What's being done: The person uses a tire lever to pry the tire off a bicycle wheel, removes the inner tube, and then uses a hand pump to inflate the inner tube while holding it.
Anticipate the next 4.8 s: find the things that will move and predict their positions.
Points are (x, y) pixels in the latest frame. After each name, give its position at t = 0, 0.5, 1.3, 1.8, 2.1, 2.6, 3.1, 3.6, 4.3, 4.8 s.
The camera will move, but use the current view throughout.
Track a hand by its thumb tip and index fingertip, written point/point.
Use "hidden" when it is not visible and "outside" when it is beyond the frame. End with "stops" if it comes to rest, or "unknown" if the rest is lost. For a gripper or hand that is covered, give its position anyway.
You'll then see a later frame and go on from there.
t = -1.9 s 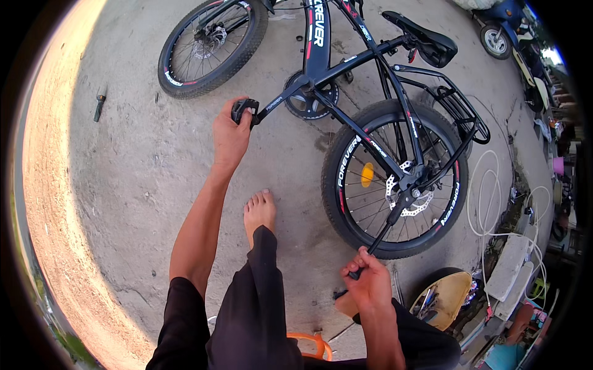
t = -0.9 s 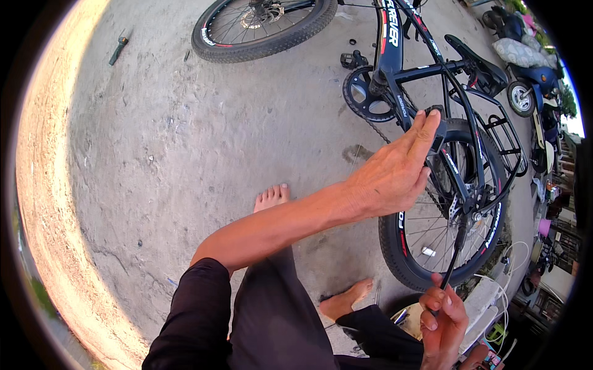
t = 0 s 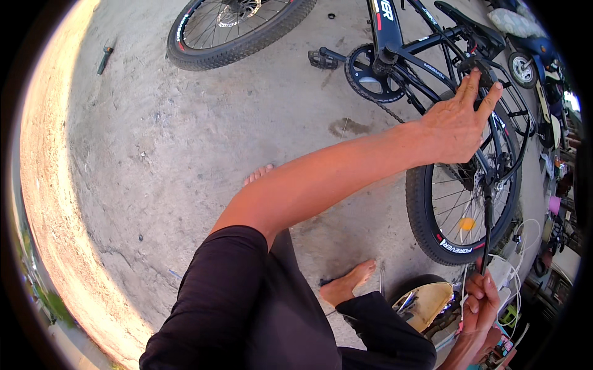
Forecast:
black bicycle: (422, 79) (438, 76) (463, 156) (482, 88) (481, 72) (472, 67) (502, 116) (518, 149) (564, 199) (497, 78)
orange stool: (300, 339) (300, 339) (283, 319) (285, 303) (306, 280) (344, 259) (343, 250) stops
left hand: (478, 137)/(493, 84) (257, 170)/(263, 170) (254, 174)/(242, 174) (263, 283)/(253, 264) (280, 275)/(271, 257) (252, 250)/(253, 239) (261, 297)/(255, 268) (328, 274)/(291, 271) (492, 285)/(489, 266) (447, 219)/(446, 201)
right hand: (489, 276)/(481, 260) (505, 176)/(500, 172) (516, 181)/(512, 173) (508, 183)/(504, 175) (492, 178)/(489, 171) (487, 159)/(483, 152) (500, 204)/(500, 194) (509, 222)/(511, 210) (519, 257)/(525, 247) (489, 167)/(493, 168)

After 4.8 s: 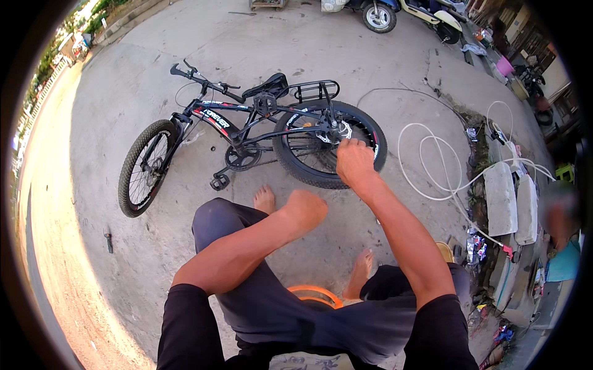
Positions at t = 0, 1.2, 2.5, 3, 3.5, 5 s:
black bicycle: (255, 129) (267, 131) (262, 130) (266, 130) (290, 124) (285, 125)
left hand: (321, 223)/(312, 214) (300, 206)/(305, 203) (302, 204)/(304, 199) (305, 198)/(303, 192) (299, 186)/(298, 177) (275, 191)/(288, 165)
right hand: (342, 156)/(349, 151) (373, 172)/(381, 179) (359, 180)/(359, 186) (374, 177)/(373, 185) (355, 165)/(369, 175) (362, 314)/(366, 312)

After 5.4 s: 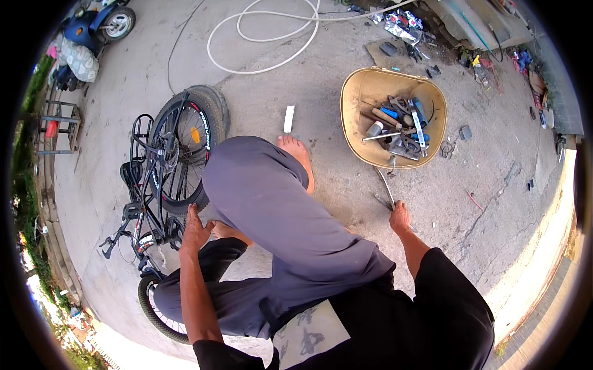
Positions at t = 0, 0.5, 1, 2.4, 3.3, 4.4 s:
black bicycle: (159, 194) (157, 207) (158, 216) (161, 220) stops
flat dark tire lever: (386, 190) (375, 204) (332, 153) (182, 172) (214, 177) (217, 187)
curved silver tire lever: (383, 202) (366, 188) (295, 128) (276, 127) stops
left hand: (211, 224)/(192, 205) (214, 224)/(196, 207) (224, 215)/(202, 205) (202, 194)/(214, 192) (215, 184)/(224, 180) (217, 185)/(224, 179)
right hand: (390, 213)/(395, 205) (375, 202)/(377, 198) (320, 150)/(330, 136) (178, 165)/(185, 167) (206, 181)/(206, 175) (212, 194)/(215, 191)

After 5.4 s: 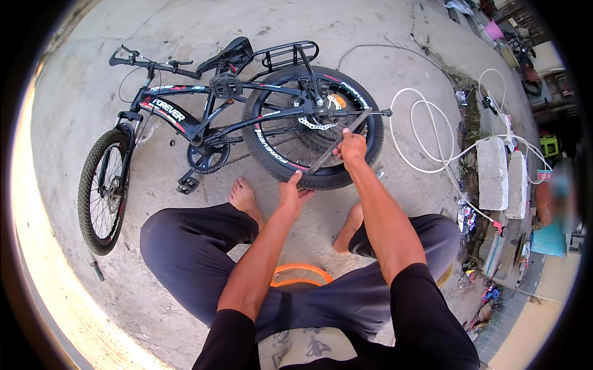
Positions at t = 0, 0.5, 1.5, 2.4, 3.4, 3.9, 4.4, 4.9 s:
flat dark tire lever: (339, 142) (342, 147) (353, 134) stops
curved silver tire lever: (374, 195) (374, 195) (374, 195) (368, 201) (399, 210) (358, 214) (354, 220) (351, 216)
left hand: (298, 171)/(299, 175) (294, 171)/(290, 173) (289, 170)/(290, 176) (292, 175)/(291, 175) (319, 176)/(315, 173) (315, 177)/(312, 172) (313, 177)/(311, 172) (309, 177)/(307, 172)
right hand: (345, 127)/(339, 143) (348, 135)/(340, 149) (385, 204)/(388, 203) (373, 232)/(377, 232) (394, 207)/(390, 200) (357, 218)/(355, 211) (352, 219)/(349, 213) (356, 210)/(350, 203)

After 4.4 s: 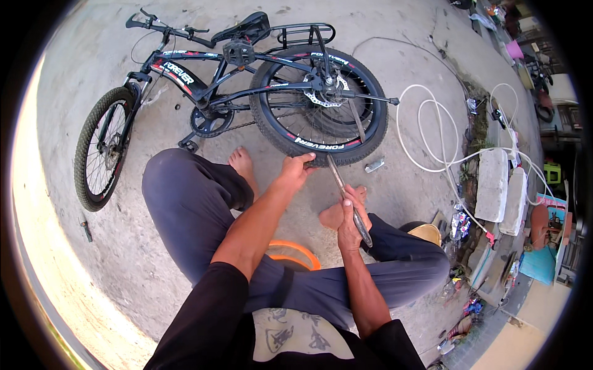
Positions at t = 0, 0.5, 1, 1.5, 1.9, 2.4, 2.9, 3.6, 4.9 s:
curved silver tire lever: (349, 201) (348, 197) (354, 117) (381, 140) (369, 186) (352, 196) (351, 177) (381, 159) (327, 197)
left hand: (314, 156)/(312, 151) (310, 155)/(308, 151) (310, 154)/(311, 154) (302, 147)/(299, 150) (315, 152)/(313, 152) (312, 155)/(312, 151) (311, 155)/(312, 153) (305, 145)/(303, 151) (313, 155)/(314, 153)
right hand: (348, 201)/(345, 195) (353, 193)/(347, 186) (349, 99)/(345, 124) (396, 131)/(384, 136) (374, 183)/(365, 179) (357, 202)/(354, 192) (342, 156)/(335, 162) (398, 150)/(381, 151) (327, 190)/(323, 189)

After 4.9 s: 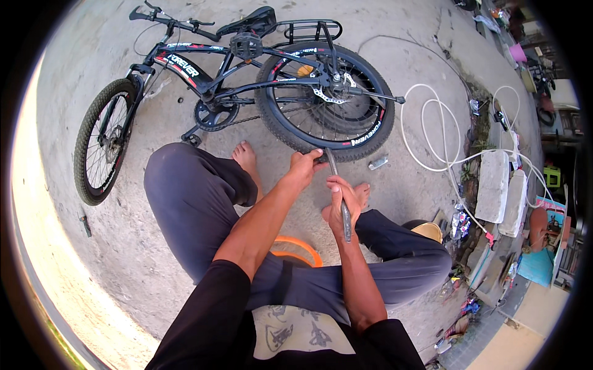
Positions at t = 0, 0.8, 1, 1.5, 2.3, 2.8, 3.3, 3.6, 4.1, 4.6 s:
curved silver tire lever: (339, 192) (376, 171) (364, 191) (356, 186) (330, 197) (327, 173) (321, 171) (317, 169) hidden hidden
left hand: (320, 150)/(322, 148) (321, 146)/(319, 152) (319, 145)/(319, 150) (322, 151)/(325, 151) (303, 134)/(300, 154) (320, 150)/(318, 174) (318, 145)/(318, 163) (312, 143)/(312, 166) (328, 152)/(327, 178) (324, 149)/(325, 167)
right hand: (336, 186)/(331, 184) (386, 160)/(369, 162) (370, 187)/(357, 188) (354, 180)/(345, 183) (341, 179)/(337, 188) (341, 151)/(335, 170) (345, 147)/(341, 170) (347, 147)/(341, 166) (344, 149)/(339, 171) (344, 149)/(344, 172)

